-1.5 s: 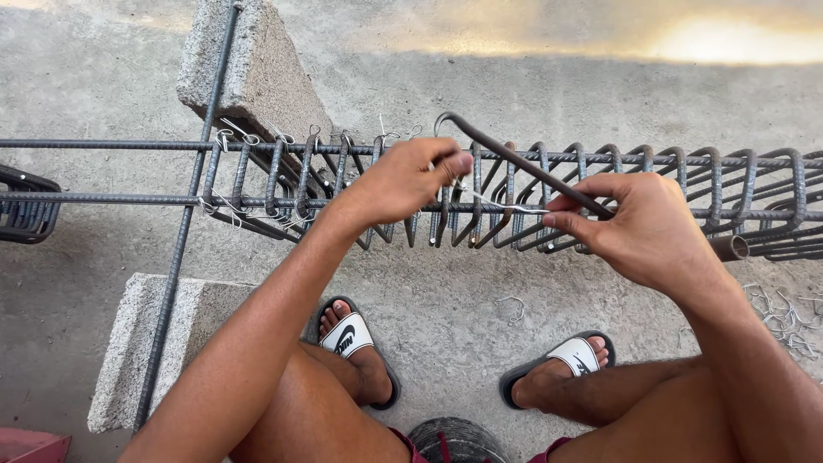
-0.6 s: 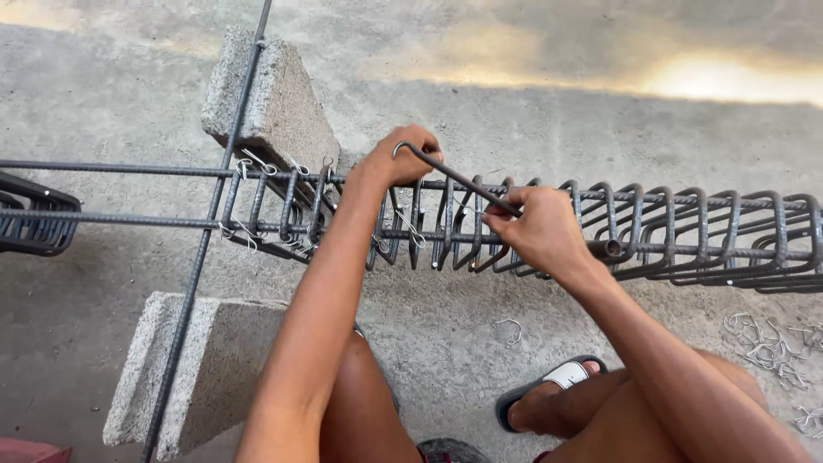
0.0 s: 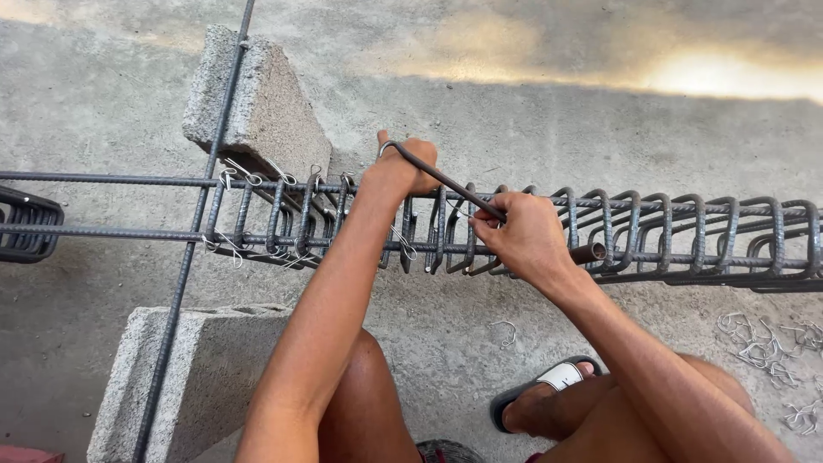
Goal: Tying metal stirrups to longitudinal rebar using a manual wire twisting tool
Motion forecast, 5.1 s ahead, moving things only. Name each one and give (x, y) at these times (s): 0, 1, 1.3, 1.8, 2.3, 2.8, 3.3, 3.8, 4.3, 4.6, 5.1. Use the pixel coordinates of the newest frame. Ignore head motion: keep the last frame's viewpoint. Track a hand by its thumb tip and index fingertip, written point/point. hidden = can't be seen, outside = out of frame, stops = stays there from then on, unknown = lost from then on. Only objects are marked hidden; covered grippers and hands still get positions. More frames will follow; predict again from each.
T-handled metal wire twisting hook: (478, 202) (464, 199) (456, 178) (454, 157) (460, 149) (450, 136) (457, 126) (486, 134) (572, 216) (533, 268) (512, 262)
thin silver tie wire: (463, 216) (460, 211) (452, 196) (443, 175) (451, 182) (448, 175) (454, 169) (461, 163) (456, 167) (449, 165) (447, 163)
left hand: (435, 177)/(422, 175) (432, 166)/(415, 160) (436, 157)/(420, 147) (440, 181)/(425, 153) (464, 192)/(432, 149) (458, 178)/(442, 170) (461, 171)/(443, 169) (466, 164)/(439, 168) (463, 159)/(427, 173) stops
right hand: (478, 227)/(482, 224) (467, 223)/(465, 221) (467, 208)/(460, 203) (466, 191)/(465, 178) (468, 190)/(469, 174) (464, 169)/(459, 159) (465, 168)/(463, 156) (481, 165)/(489, 164) (565, 219)/(577, 269) (537, 273)/(525, 298) (505, 253)/(520, 294)

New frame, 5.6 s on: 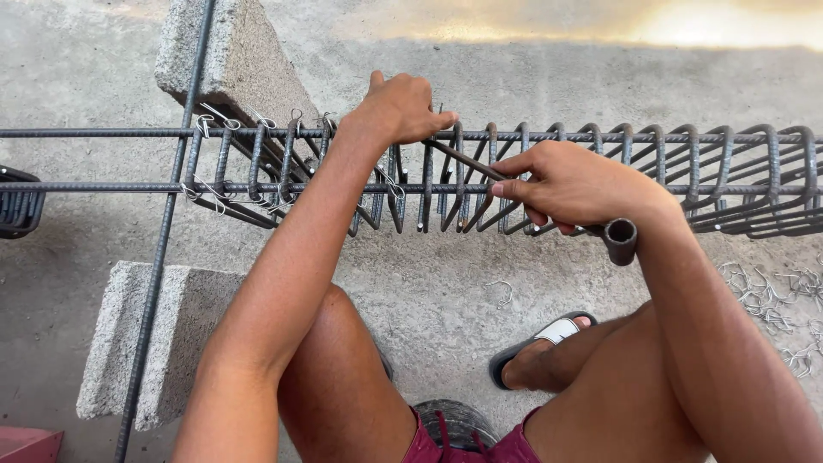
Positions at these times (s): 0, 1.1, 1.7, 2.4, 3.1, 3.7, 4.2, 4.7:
T-handled metal wire twisting hook: (512, 184) (516, 186) (504, 194) (487, 196) (487, 193) (478, 195) (475, 189) (466, 196)
thin silver tie wire: (440, 121) (442, 117) (434, 114) (429, 109) (420, 111) stops
left hand: (455, 116)/(415, 133) (449, 117)/(416, 126) (445, 111)/(408, 131) (434, 106)/(403, 124) (426, 104)/(393, 119) (435, 98)/(401, 113) (436, 92)/(404, 116) (433, 100)/(407, 113)
right hand: (495, 189)/(483, 186) (499, 193)/(496, 184) (501, 198)/(503, 194) (494, 207)/(488, 193) (503, 250)/(510, 217) (495, 290)/(495, 206) (504, 289)/(504, 210) (491, 303)/(492, 219)

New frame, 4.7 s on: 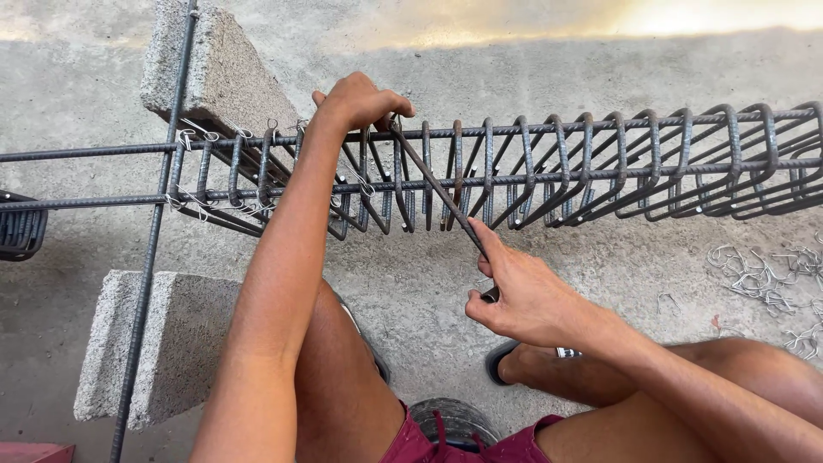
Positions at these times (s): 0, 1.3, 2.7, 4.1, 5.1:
thin silver tie wire: (396, 118) (395, 120) (403, 118) (408, 110) (415, 119)
left hand: (412, 109)/(388, 124) (398, 104)/(374, 113) (417, 93)/(382, 102) (408, 101)/(406, 119) (398, 110)/(408, 121)
right hand: (477, 303)/(474, 221) (527, 258)/(480, 217) (529, 277)/(483, 232) (482, 246)/(491, 193) (474, 246)/(464, 200)

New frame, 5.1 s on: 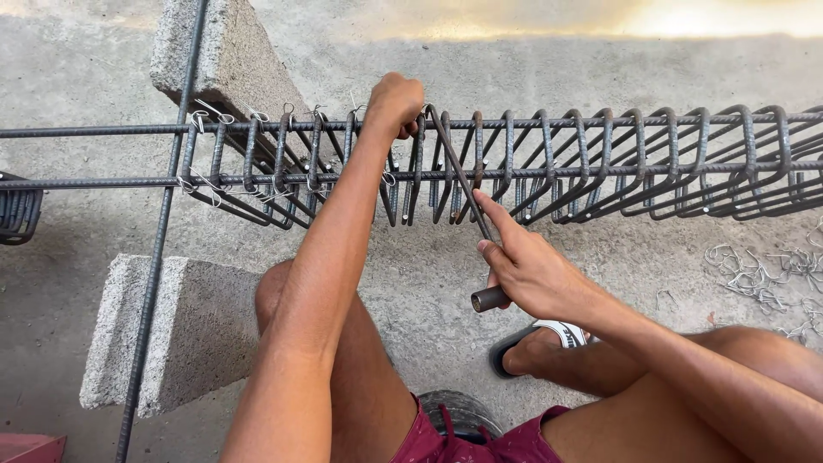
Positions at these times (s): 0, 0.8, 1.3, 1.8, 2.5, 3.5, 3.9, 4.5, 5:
T-handled metal wire twisting hook: (468, 193) (467, 195) (466, 196) (474, 197) (504, 185) (511, 205) (549, 142) (466, 164) (476, 147)
left hand: (408, 101)/(417, 113) (404, 97)/(411, 102) (406, 107)/(411, 112) (414, 112)/(415, 109) (422, 114)/(414, 100) (426, 116)/(415, 100) (403, 89)/(404, 85) (425, 174)/(413, 159) (434, 200)/(409, 169)
right hand: (487, 240)/(476, 194) (480, 247)/(477, 194) (484, 257)/(486, 204) (510, 279)/(506, 219) (557, 224)/(550, 193) (543, 247)/(544, 237) (573, 206)/(553, 194) (493, 198)/(459, 175) (500, 173)/(484, 145)

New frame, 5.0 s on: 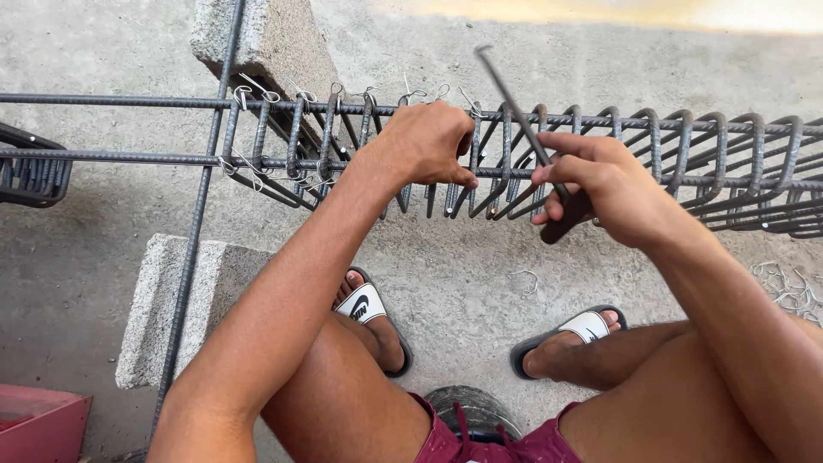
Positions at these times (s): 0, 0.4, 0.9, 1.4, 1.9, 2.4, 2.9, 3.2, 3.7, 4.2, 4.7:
T-handled metal wire twisting hook: (530, 139) (539, 177) (523, 144) (543, 132) (498, 163) (514, 140) (539, 113) (539, 110) (539, 112) (540, 125) (511, 155)
left hand: (474, 190)/(450, 156) (471, 181)/(457, 156) (466, 186)/(449, 156) (469, 186)/(451, 153) (467, 185)/(463, 122) (436, 111)/(440, 90) (469, 163)/(460, 105) (476, 195)/(479, 111) (469, 195)/(467, 116) (462, 200)/(467, 114) (465, 190)/(468, 109)
right hand: (556, 169)/(536, 137) (518, 193)/(517, 196) (533, 177)/(535, 148) (520, 180)/(517, 155) (492, 232)/(508, 167) (502, 206)/(519, 132) (538, 189)/(522, 124) (538, 193)/(523, 130) (544, 196)/(523, 137) (540, 197)/(530, 138) (517, 204)/(520, 159)

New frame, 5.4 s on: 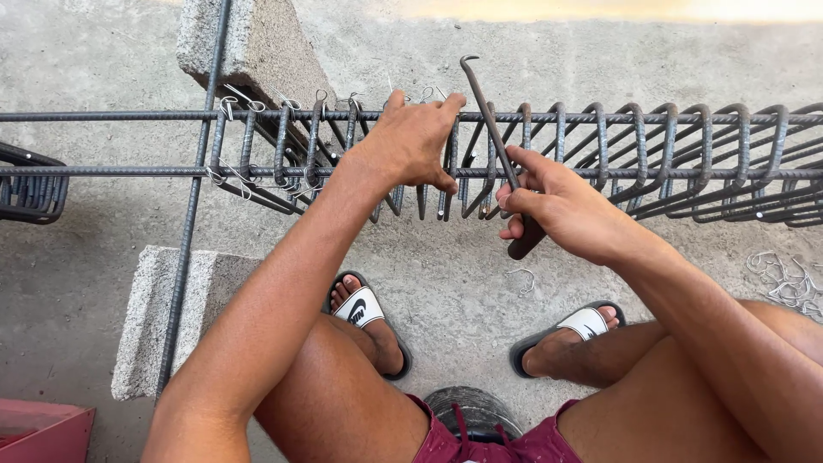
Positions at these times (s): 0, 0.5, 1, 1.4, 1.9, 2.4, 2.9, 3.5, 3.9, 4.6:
T-handled metal wire twisting hook: (499, 149) (514, 136) (512, 136) (514, 133) (566, 106) (685, 268) (580, 298) (569, 295) (568, 296) (543, 308)
left hand: (449, 193)/(453, 106) (435, 145)/(426, 104) (446, 200)/(453, 159) (447, 204)/(452, 160) (446, 108)/(437, 89) (385, 98)/(382, 94) (373, 112)/(367, 108) (372, 115)/(371, 117) (382, 113)/(382, 119) (414, 98)/(415, 101)
right hand: (504, 200)/(508, 154) (521, 182)/(513, 138) (524, 187)/(511, 142) (526, 189)/(516, 139) (566, 156)/(574, 101) (643, 259)/(651, 278) (565, 295)/(569, 302) (571, 324)/(619, 322) (548, 294)/(551, 307) (528, 308)/(523, 310)

